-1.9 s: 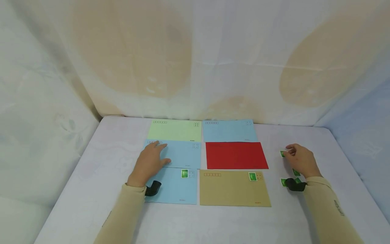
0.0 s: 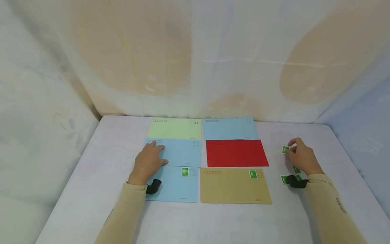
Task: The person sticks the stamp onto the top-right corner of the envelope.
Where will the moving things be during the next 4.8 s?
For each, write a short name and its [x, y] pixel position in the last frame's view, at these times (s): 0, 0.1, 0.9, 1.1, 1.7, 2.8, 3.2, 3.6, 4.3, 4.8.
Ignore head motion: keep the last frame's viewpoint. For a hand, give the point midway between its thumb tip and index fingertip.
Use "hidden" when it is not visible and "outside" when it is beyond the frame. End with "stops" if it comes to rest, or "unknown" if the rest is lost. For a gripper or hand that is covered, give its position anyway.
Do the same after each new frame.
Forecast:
green postage stamp: [285, 150] [285, 150] [277, 145] [275, 145] [265, 143] [241, 145] [231, 145] [220, 144] [208, 143] [201, 142]
right hand: [292, 149] [291, 148] [283, 144] [280, 143] [271, 141] [246, 143] [236, 143] [224, 142] [211, 141] [205, 140]

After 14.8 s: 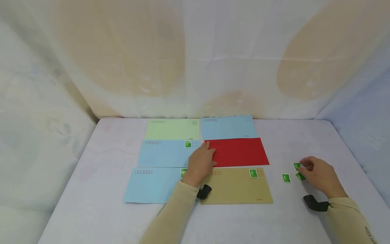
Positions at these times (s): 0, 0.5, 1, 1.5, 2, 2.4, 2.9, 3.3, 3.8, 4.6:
green postage stamp: [297, 166] [298, 166] [299, 163] [295, 159] [288, 152] [279, 148] [272, 145] [266, 143] [259, 142] [254, 138]
right hand: [305, 167] [306, 166] [308, 161] [303, 157] [294, 149] [288, 146] [280, 142] [274, 140] [266, 139] [260, 135]

